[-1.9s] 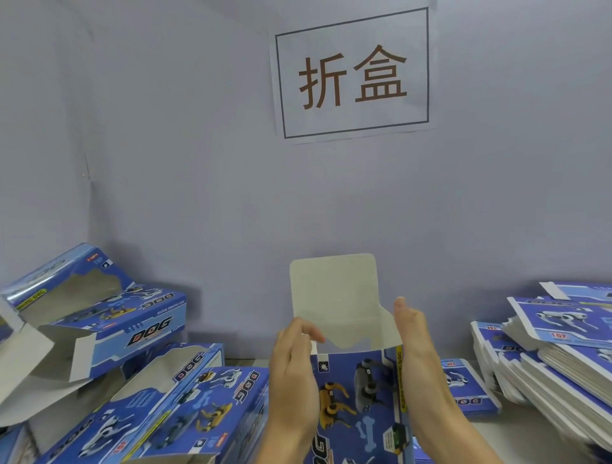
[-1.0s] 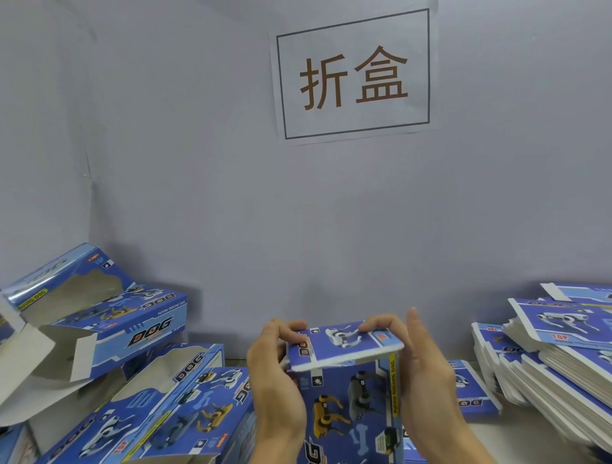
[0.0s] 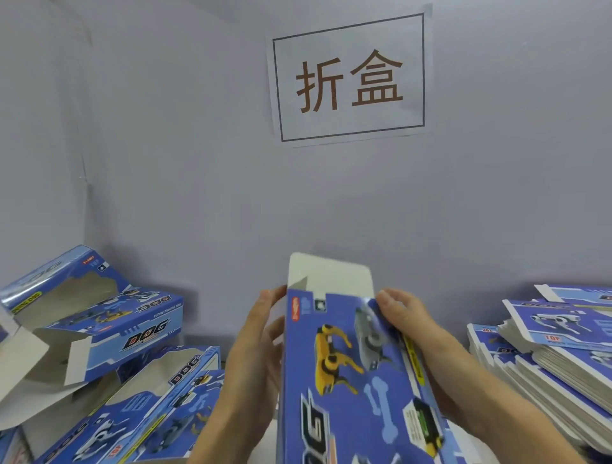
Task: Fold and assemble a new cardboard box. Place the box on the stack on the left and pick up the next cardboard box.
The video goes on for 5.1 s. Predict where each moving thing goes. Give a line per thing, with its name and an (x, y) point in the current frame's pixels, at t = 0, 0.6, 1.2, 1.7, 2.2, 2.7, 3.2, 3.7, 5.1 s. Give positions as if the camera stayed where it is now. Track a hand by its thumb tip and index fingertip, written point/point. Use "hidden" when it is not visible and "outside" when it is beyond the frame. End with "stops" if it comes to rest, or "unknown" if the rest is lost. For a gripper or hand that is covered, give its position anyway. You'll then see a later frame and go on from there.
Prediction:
blue robot dog toy box: (356, 383) (357, 422) (378, 411) (393, 362) (438, 399) hidden hidden hidden hidden
blue robot dog toy box: (410, 450) (410, 450) (410, 450) (410, 450) (410, 450) (410, 450) (367, 437) (352, 404) (326, 323)
left hand: (284, 300)/(304, 293) (339, 355)/(334, 332) (323, 339)/(334, 335) (336, 376)/(338, 330) (326, 414)/(348, 343) (335, 375)/(330, 349) (339, 441)/(338, 430) (337, 403)/(337, 383) (323, 328)/(284, 291)
right hand: (372, 309)/(373, 304) (368, 347)/(360, 337) (393, 334)/(388, 319) (511, 312)/(493, 300) (463, 307)/(438, 308) (391, 374)/(384, 360) (370, 451)/(361, 417) (362, 413)/(350, 394) (403, 314)/(396, 302)

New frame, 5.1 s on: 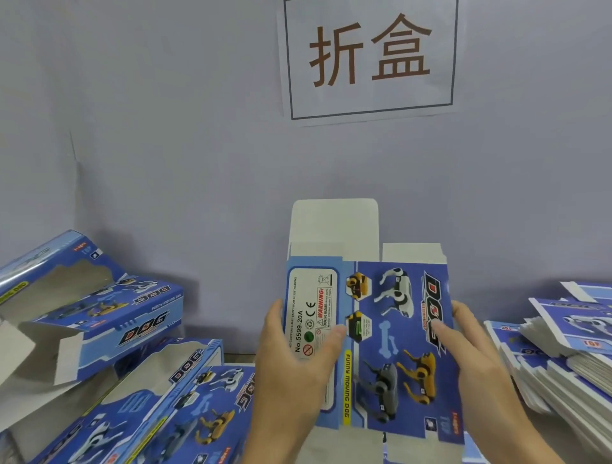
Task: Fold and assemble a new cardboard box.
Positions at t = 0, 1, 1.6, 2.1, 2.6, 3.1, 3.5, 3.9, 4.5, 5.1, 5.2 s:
blue robot dog toy box: (371, 344) (326, 323) (331, 332) (328, 331) (346, 335) (346, 343) (375, 365) (389, 380) (411, 420) (408, 430) (404, 435)
left hand: (346, 333)/(297, 287) (322, 319)/(276, 301) (368, 328)/(281, 281) (353, 325)/(269, 295) (342, 321)/(287, 292) (365, 327)/(274, 243) (420, 363)/(345, 245) (429, 363)/(347, 271) (412, 344)/(312, 277) (393, 319)/(328, 252) (392, 312)/(326, 253)
right hand: (431, 316)/(423, 303) (389, 292)/(390, 285) (379, 310)/(397, 286) (376, 315)/(392, 293) (425, 290)/(403, 300) (445, 281)/(421, 268) (422, 268)/(405, 267) (426, 257)/(422, 257) (429, 261)/(407, 238) (408, 280)/(421, 235) (398, 276)/(417, 241)

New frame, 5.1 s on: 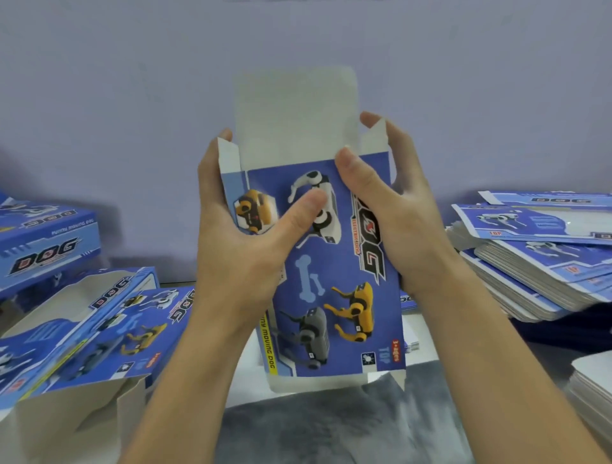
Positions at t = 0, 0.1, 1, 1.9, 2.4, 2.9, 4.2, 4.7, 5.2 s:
blue robot dog toy box: (316, 258) (313, 264) (307, 266) (323, 274) (313, 272) (303, 271) hidden (363, 352) (356, 335)
left hand: (321, 196)/(249, 127) (321, 192)/(247, 130) (315, 183)/(264, 167) (242, 180)/(253, 172) (235, 180)/(242, 186) (154, 121)/(243, 164) unknown
right hand: (338, 154)/(357, 115) (329, 153)/(353, 123) (332, 159)/(332, 175) (354, 160)/(351, 141) (359, 155)/(348, 184) (362, 109)/(320, 141) unknown

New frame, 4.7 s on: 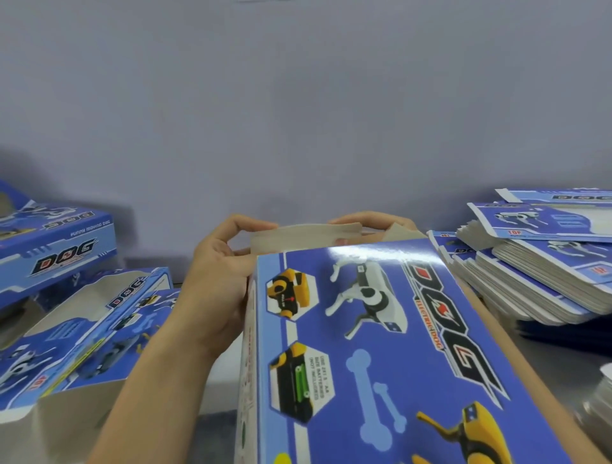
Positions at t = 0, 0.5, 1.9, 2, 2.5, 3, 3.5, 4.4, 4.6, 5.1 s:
blue robot dog toy box: (378, 354) (370, 336) (313, 265) (316, 265) (297, 273) (290, 267) stops
left hand: (279, 255)/(276, 237) (235, 226)/(217, 209) (288, 179)/(271, 170) (285, 167)/(274, 174) (228, 196)/(212, 140) (219, 151)/(245, 173) (233, 160)/(242, 156) (241, 188)/(253, 171) (235, 187)/(253, 173) (229, 192)/(251, 179)

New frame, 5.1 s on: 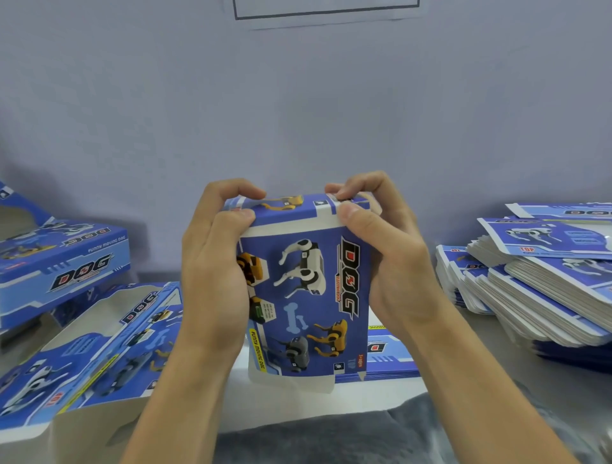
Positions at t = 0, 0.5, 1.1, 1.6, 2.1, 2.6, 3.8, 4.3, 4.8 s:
blue robot dog toy box: (301, 285) (298, 282) (301, 280) (302, 280) (297, 279) (302, 282) (314, 283) (279, 239) (230, 225)
left hand: (244, 215)/(266, 202) (266, 198)/(253, 191) (263, 203)/(254, 195) (263, 206)/(257, 198) (263, 195)/(248, 191) (265, 209)/(264, 211) (321, 224)/(287, 189) (260, 179)/(222, 151) (138, 218)/(151, 230)
right hand: (336, 210)/(344, 207) (331, 205)/(340, 187) (336, 209)/(340, 178) (349, 221)/(333, 182) (338, 204)/(341, 181) (335, 234)/(334, 185) (347, 198)/(354, 168) (392, 145)/(379, 111) (346, 282)/(332, 249)

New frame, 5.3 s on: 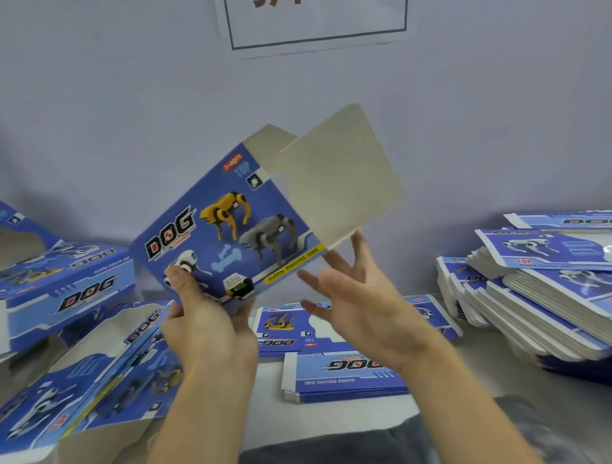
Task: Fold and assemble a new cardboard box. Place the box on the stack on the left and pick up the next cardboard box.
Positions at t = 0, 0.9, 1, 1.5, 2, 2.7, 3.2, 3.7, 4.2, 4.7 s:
blue robot dog toy box: (249, 225) (319, 353) (318, 352) (325, 360) (322, 359) (321, 359) (365, 268) (265, 167) hidden hidden
flat blue robot dog toy box: (349, 371) (349, 371) (349, 371) (349, 371) (349, 371) (349, 371) (349, 371) (349, 371) (349, 371) (328, 349)
left hand: (181, 255)/(208, 266) (271, 248)/(262, 257) (257, 244)/(279, 263) (264, 275)/(260, 246) (274, 262)/(279, 273) (279, 276)/(272, 268) (322, 321)/(303, 273) (170, 217)/(196, 215) (298, 307)/(294, 285) (310, 320)/(302, 295)
right hand: (306, 283)/(324, 217) (317, 265)/(322, 229) (322, 266)/(314, 238) (337, 264)/(321, 242) (327, 261)/(322, 266) (332, 266)/(326, 249) (459, 229)/(429, 227) (425, 271)/(417, 260) (336, 332)/(335, 303) (333, 353)/(322, 338)

